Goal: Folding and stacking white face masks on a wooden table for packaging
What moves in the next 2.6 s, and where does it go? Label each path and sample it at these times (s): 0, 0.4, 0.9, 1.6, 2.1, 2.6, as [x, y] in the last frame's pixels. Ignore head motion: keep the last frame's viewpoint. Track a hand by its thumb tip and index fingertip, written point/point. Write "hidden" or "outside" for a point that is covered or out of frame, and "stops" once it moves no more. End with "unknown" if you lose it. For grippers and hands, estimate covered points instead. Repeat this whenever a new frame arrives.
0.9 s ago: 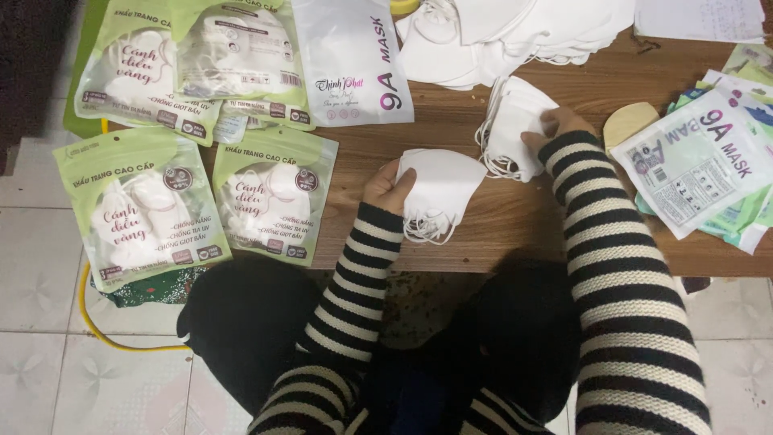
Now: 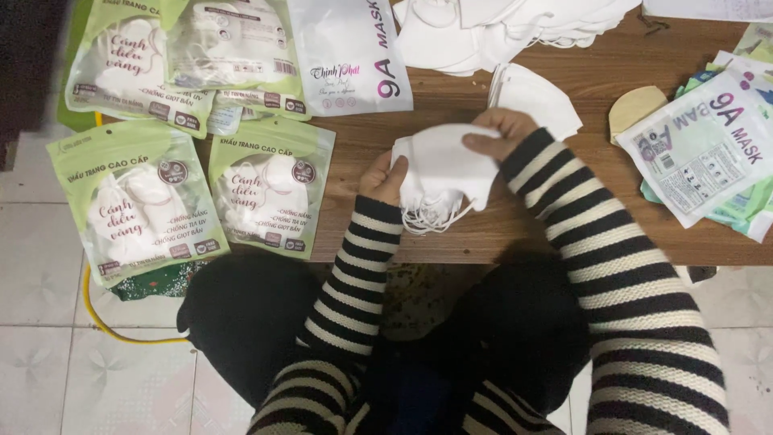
white folded face mask: [449, 160] [436, 169] [438, 172] [436, 173] [433, 180] hidden
white folded face mask: [537, 100] [537, 100] [537, 100] [528, 107] [472, 140] [437, 164]
left hand: [402, 155]/[407, 148] [400, 149]/[407, 143] [409, 160]/[405, 146] [409, 167]/[419, 155] [410, 159]/[414, 151] [405, 140]/[419, 156]
right hand: [463, 142]/[471, 131] [449, 145]/[459, 141] [456, 133]/[457, 129] [529, 119]/[559, 87] [495, 113]/[497, 109] [452, 141]/[455, 136]

